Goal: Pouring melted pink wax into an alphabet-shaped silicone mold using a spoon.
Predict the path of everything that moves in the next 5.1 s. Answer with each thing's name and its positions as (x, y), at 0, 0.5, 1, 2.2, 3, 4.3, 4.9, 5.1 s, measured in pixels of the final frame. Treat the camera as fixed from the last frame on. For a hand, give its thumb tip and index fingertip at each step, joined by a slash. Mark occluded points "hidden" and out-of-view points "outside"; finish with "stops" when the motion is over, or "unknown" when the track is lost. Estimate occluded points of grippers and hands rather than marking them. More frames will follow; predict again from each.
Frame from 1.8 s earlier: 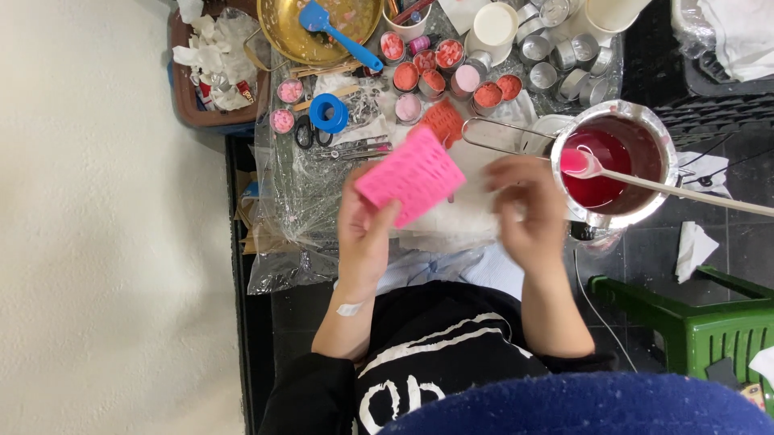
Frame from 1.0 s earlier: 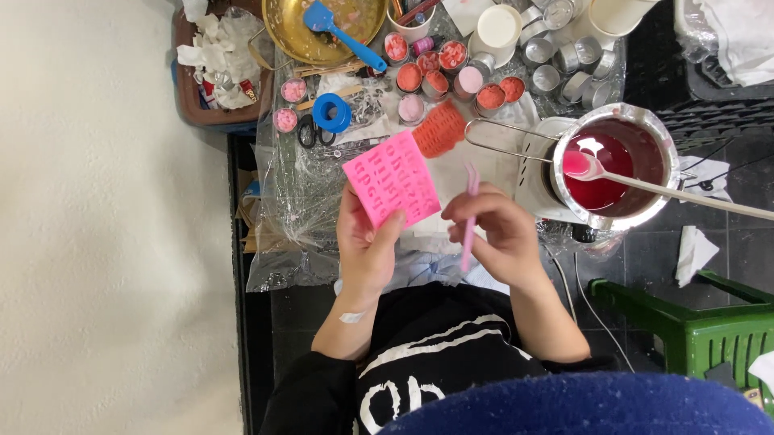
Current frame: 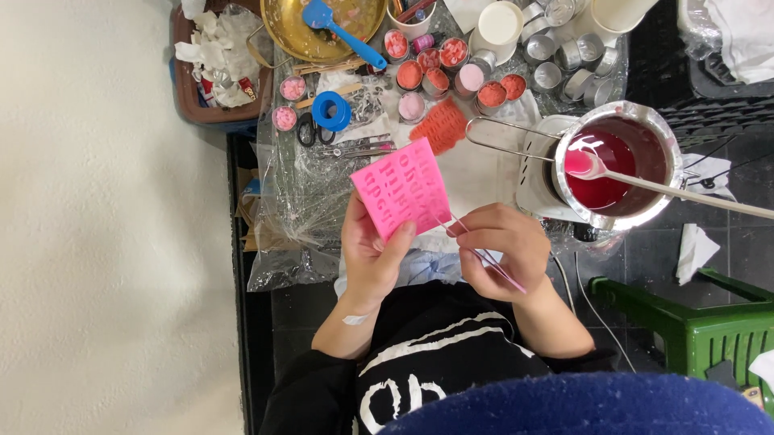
pink tweezers: (480, 254) (476, 257) (472, 260) (475, 262) (470, 259) (474, 255) (500, 254) (485, 214)
left hand: (410, 223)/(383, 174) (411, 227)/(385, 179) (410, 229)/(384, 181) (411, 230)/(385, 181) (409, 225)/(387, 186) (401, 214)/(381, 193) (396, 210)/(377, 190) (395, 208)/(375, 190)
right hand: (462, 240)/(466, 234) (457, 244)/(459, 239) (451, 243)/(456, 240) (453, 248)/(458, 244) (450, 240)/(453, 237) (453, 241)/(461, 237) (465, 239)/(473, 235) (470, 183)/(478, 170)

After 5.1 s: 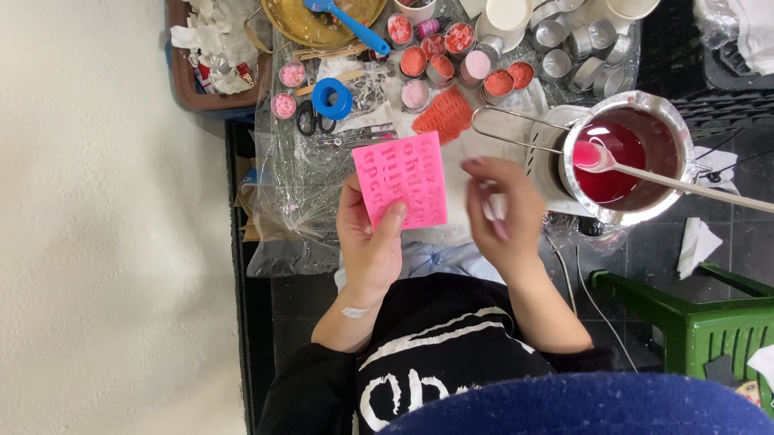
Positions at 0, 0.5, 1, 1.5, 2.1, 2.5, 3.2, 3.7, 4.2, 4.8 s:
pink silicone alphabet mold: (400, 181) (400, 176) (458, 185) (570, 203) (604, 187) (608, 186) (619, 189) (602, 182) (599, 167) (592, 168)
pink tweezers: (492, 211) hidden hidden hidden (498, 137) stops
long white plastic spoon: (677, 182) (677, 182) (677, 182) (677, 182) (677, 182) (677, 182) (677, 182) (677, 182) (749, 230) outside
left hand: (401, 204)/(381, 184) (399, 199)/(379, 182) (460, 208)/(388, 132) (543, 213)/(555, 184) (580, 193)/(595, 171) (582, 192)/(590, 181) (598, 191)/(607, 184) (588, 172)/(594, 165) (590, 160)/(596, 155) (583, 161)/(589, 156)
right hand: (478, 179)/(486, 167) (439, 189)/(436, 154) (491, 198)/(481, 188) (573, 183)/(586, 131) (613, 210)/(654, 180) (614, 214)/(662, 189) (620, 217)/(664, 191) (751, 294)/outside (736, 253)/(702, 246) outside/(762, 293)

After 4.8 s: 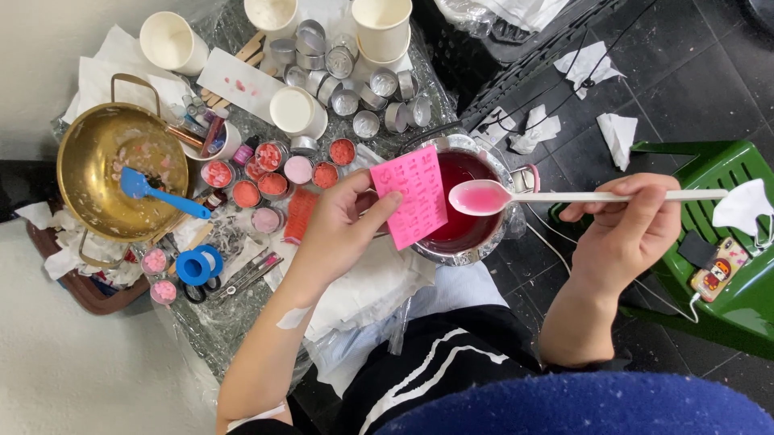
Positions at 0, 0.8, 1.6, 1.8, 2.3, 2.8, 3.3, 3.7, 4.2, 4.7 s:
pink silicone alphabet mold: (410, 197) (422, 202) stops
long white plastic spoon: (585, 197) (569, 190) (571, 196) (574, 197) (575, 200) (575, 203) (575, 206) (575, 208) stops
left hand: (396, 200)/(403, 187) (411, 203)/(417, 187) (414, 202)/(420, 186) (417, 202)/(421, 190) stops
right hand: (662, 190)/(619, 202) (655, 189)/(613, 190) (655, 198)/(616, 194) (658, 200)/(619, 196) (660, 206)/(621, 202) (663, 214)/(627, 203) (664, 216)/(627, 207) (663, 223)/(628, 208) (664, 224)/(637, 204) (663, 231)/(638, 205)

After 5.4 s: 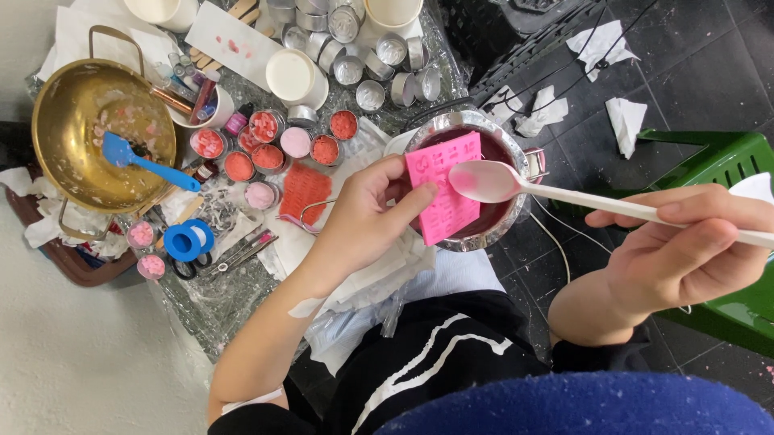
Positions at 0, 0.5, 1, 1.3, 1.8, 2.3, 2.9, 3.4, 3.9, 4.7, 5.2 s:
pink silicone alphabet mold: (443, 187) (440, 187) (444, 190) (446, 190) (450, 194) (449, 191) (452, 194) (450, 196) (452, 195) (434, 190) (419, 188)
long white plastic spoon: (620, 207) (621, 209) (617, 212) (618, 211) (619, 218) (633, 208) (616, 220) (598, 219) (642, 217) (620, 190) (555, 158)
left hand: (432, 190)/(438, 175) (428, 191)/(436, 169) (431, 190)/(442, 168) (432, 189)/(444, 170) (434, 192)/(448, 171) (432, 193)/(444, 173) (434, 200)/(446, 172) (432, 201)/(445, 170) (431, 200)/(445, 174) (411, 200)/(411, 165) (397, 204)/(394, 174)
right hand: (726, 237)/(688, 198) (732, 242)/(693, 202) (726, 247)/(682, 206) (731, 247)/(682, 203) (725, 256)/(662, 208) outside/(709, 203) outside/(718, 225) (755, 280)/(696, 226) outside/(743, 218) (692, 188)/(661, 180) (600, 152)/(603, 144)

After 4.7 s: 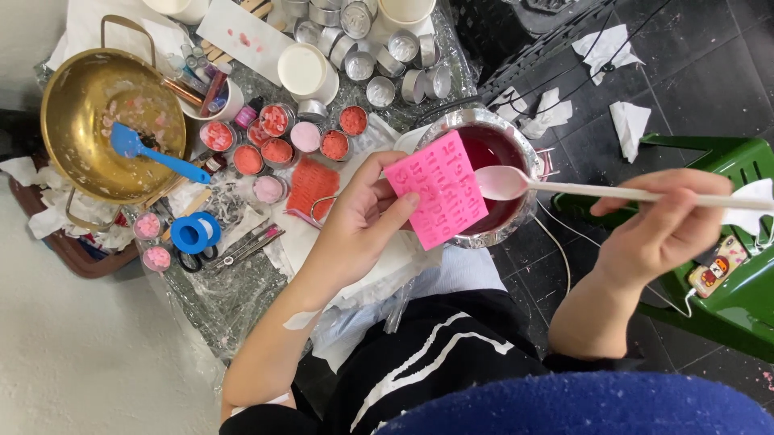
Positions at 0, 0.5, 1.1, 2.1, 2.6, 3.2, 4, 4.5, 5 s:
pink silicone alphabet mold: (437, 190) (421, 188) (251, 217) (353, 174) (460, 192) (475, 196) stops
pink tweezers: (306, 219) (306, 219) (306, 219) (482, 317) (555, 225) (538, 248) stops
long white plastic spoon: (619, 193) (555, 160) stops
left hand: (413, 199)/(414, 165) (399, 203)/(396, 174) (243, 244)/(222, 220) (340, 203)/(322, 174) (446, 218)/(435, 179) (460, 223)/(449, 185) (463, 227)/(451, 191) stops
right hand: (691, 193)/(660, 184) (600, 155)/(604, 148) (404, 285)/(412, 275) (472, 291)/(455, 298) (537, 217)/(552, 201) (522, 247)/(523, 233) (525, 247)/(523, 235) (534, 246)/(533, 235) (535, 242)/(530, 229)

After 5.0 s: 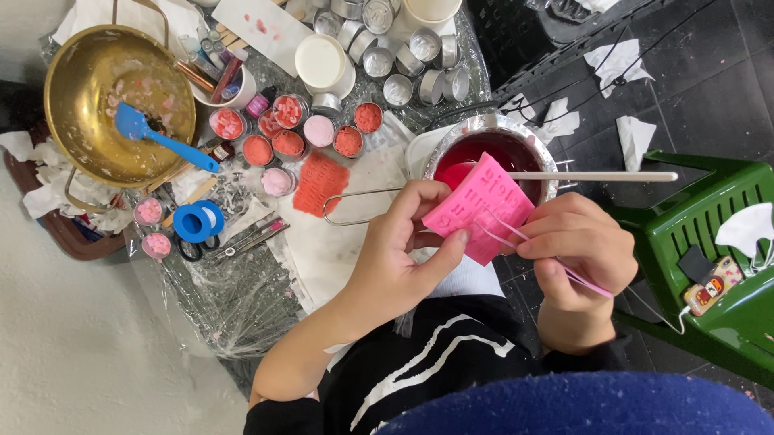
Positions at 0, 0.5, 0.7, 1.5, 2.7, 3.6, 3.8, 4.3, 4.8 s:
pink silicone alphabet mold: (479, 208) (478, 206) (478, 207) (475, 211) (450, 200) (302, 170) (345, 172) (437, 184) (449, 199)
pink tweezers: (547, 257) (554, 256) (549, 257) (544, 259) (547, 198) (349, 227) (316, 231) stops
long white plastic spoon: (565, 175) (565, 175) (565, 175) (565, 175) (565, 175) (565, 175) (565, 175) (555, 169) (631, 191)
left hand: (466, 235)/(456, 198) (465, 233)/(455, 196) (465, 234)/(454, 197) (464, 230)/(451, 196) (438, 230)/(424, 196) (290, 199)/(269, 163) (327, 193)/(311, 159) (415, 193)/(401, 144) (430, 199)/(414, 147)
right hand: (535, 251)/(531, 239) (542, 256)/(541, 241) (536, 255)/(534, 240) (530, 257)/(528, 243) (562, 221)/(559, 196) (360, 252)/(333, 229) (424, 302)/(417, 284) (589, 165)/(589, 142) (683, 187)/(651, 195)

